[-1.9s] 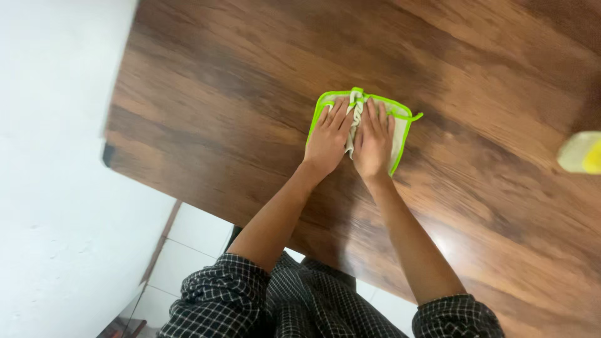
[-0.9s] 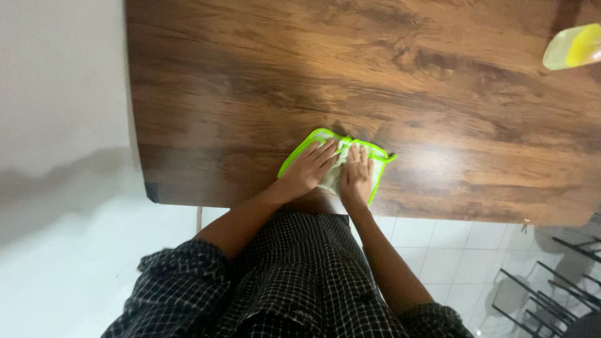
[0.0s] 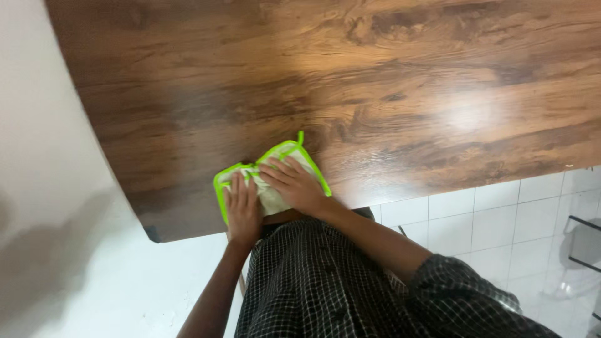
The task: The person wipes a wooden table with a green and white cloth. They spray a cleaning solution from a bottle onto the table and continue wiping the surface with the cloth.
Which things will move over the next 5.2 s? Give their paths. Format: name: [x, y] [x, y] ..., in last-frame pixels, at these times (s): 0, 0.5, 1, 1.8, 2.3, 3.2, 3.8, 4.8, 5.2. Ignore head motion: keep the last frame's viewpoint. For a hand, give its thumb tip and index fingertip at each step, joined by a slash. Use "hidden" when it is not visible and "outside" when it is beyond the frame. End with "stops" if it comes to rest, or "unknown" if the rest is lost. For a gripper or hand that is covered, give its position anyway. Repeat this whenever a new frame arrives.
white cloth with green trim: [269, 186] [462, 143] outside [527, 144] [295, 187] [312, 173] [184, 225] [256, 228] [199, 159]
left hand: [256, 199]/[251, 176] [449, 141]/[463, 122] outside [517, 143]/[529, 133] [286, 197]/[281, 182] [309, 179]/[298, 161] [198, 230]/[172, 228] [265, 238]/[244, 238] [206, 165]/[177, 155]
right hand: [274, 186]/[260, 171] [467, 148]/[473, 131] outside [530, 144]/[552, 130] [296, 186]/[292, 167] [318, 168]/[306, 151] [180, 226]/[160, 222] [255, 233]/[238, 230] [203, 154]/[185, 148]

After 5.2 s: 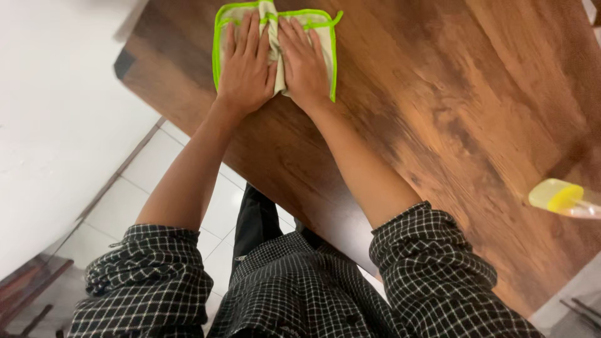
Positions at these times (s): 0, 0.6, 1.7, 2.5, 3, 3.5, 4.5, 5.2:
white cloth with green trim: [275, 52] [326, 203] [402, 259] [419, 220] [437, 319] outside outside outside
left hand: [275, 63]/[264, 25] [311, 205]/[316, 189] [388, 265]/[395, 253] [408, 222]/[414, 207] [426, 324]/[426, 316] outside outside outside
right hand: [286, 53]/[279, 29] [327, 203]/[328, 186] [407, 257]/[407, 242] [427, 216]/[429, 203] [438, 322]/[437, 311] outside/[514, 330] outside outside

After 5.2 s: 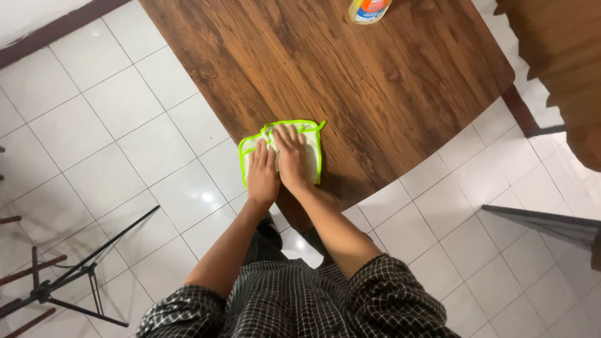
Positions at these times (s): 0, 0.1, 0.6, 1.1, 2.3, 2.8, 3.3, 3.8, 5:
white cloth with green trim: [280, 155] [280, 162] [375, 166] [346, 120] [346, 128] [427, 107] [350, 129] [448, 107] [394, 140]
left hand: [274, 165]/[272, 145] [270, 183]/[266, 161] [367, 182]/[367, 163] [340, 142]/[334, 122] [337, 151]/[332, 130] [411, 120]/[418, 101] [347, 155]/[342, 137] [442, 124]/[440, 95] [393, 143]/[380, 123]
right hand: [281, 150]/[278, 132] [277, 162]/[270, 146] [385, 160]/[376, 148] [348, 114]/[338, 105] [351, 123]/[341, 108] [435, 100]/[430, 88] [350, 121]/[340, 114] [454, 103]/[450, 95] [403, 138]/[398, 132]

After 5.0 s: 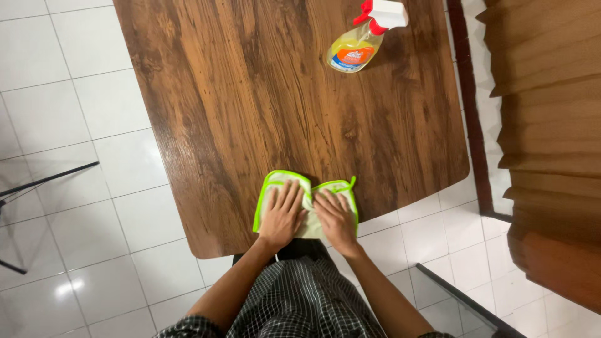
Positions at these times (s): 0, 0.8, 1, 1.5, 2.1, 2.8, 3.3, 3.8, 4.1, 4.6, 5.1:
white cloth with green trim: [307, 208] [241, 218] [283, 223] [375, 142] [253, 198] [419, 119] [431, 159] [394, 91] [390, 139] [335, 115] [337, 178]
left hand: [304, 211]/[300, 187] [233, 226]/[229, 211] [276, 229]/[272, 207] [369, 148]/[366, 125] [250, 216]/[232, 204] [412, 126]/[416, 104] [422, 170]/[428, 147] [386, 97]/[384, 77] [379, 153]/[380, 133] [323, 128]/[321, 108] [327, 195]/[325, 173]
right hand: [316, 209]/[314, 201] [244, 214]/[239, 207] [291, 221]/[287, 214] [381, 137]/[378, 131] [257, 201]/[248, 198] [428, 113]/[426, 106] [437, 158]/[435, 152] [400, 86]/[397, 80] [395, 139]/[390, 130] [338, 115]/[331, 104] [342, 179]/[335, 171]

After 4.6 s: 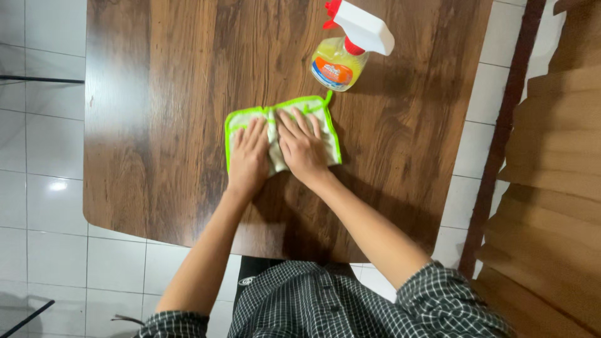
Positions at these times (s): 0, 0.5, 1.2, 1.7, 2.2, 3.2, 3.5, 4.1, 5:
white cloth with green trim: [280, 138] [252, 210] [175, 49] [142, 177] [158, 44] [240, 9] [252, 108] [264, 139] [270, 139]
spray bottle of yellow cleaner: [345, 56] [345, 56] [345, 56] [345, 56] [345, 56] [345, 56] [345, 56] [342, 44] [405, 149]
left hand: [261, 147]/[265, 124] [233, 223]/[238, 199] [161, 58]/[160, 28] [127, 183]/[134, 159] [147, 52]/[145, 24] [229, 17]/outside [236, 111]/[245, 86] [248, 139]/[262, 117] [251, 138]/[264, 116]
right hand: [282, 138]/[279, 124] [255, 213]/[252, 201] [177, 47]/[175, 28] [145, 178]/[147, 163] [161, 48]/[165, 32] [244, 19]/outside [256, 112]/[259, 97] [322, 54]/[360, 29] [299, 160]/[318, 143]

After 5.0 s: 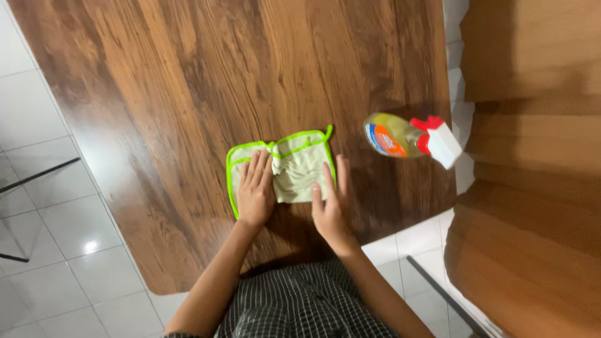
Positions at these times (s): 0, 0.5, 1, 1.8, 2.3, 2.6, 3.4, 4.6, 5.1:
white cloth with green trim: [281, 173] [276, 53] [290, 116] [336, 228] [368, 185] [381, 154] [397, 137] [391, 20] [419, 99]
spray bottle of yellow cleaner: [408, 139] [408, 139] [408, 139] [377, 131] [277, 120] stops
left hand: [264, 179]/[268, 156] [261, 52]/[262, 25] [277, 121]/[280, 98] [321, 224]/[325, 204] [357, 187]/[356, 167] [371, 149]/[372, 127] [383, 148]/[388, 125] [382, 30]/[376, 9] [420, 113]/[405, 105]
right hand: [317, 186]/[328, 165] [286, 40]/[293, 14] [301, 106]/[306, 81] [359, 146]/[377, 125] [321, 150]/[338, 112] [386, 155]/[396, 130] [405, 130]/[415, 104] [396, 1]/outside [425, 93]/[408, 82]

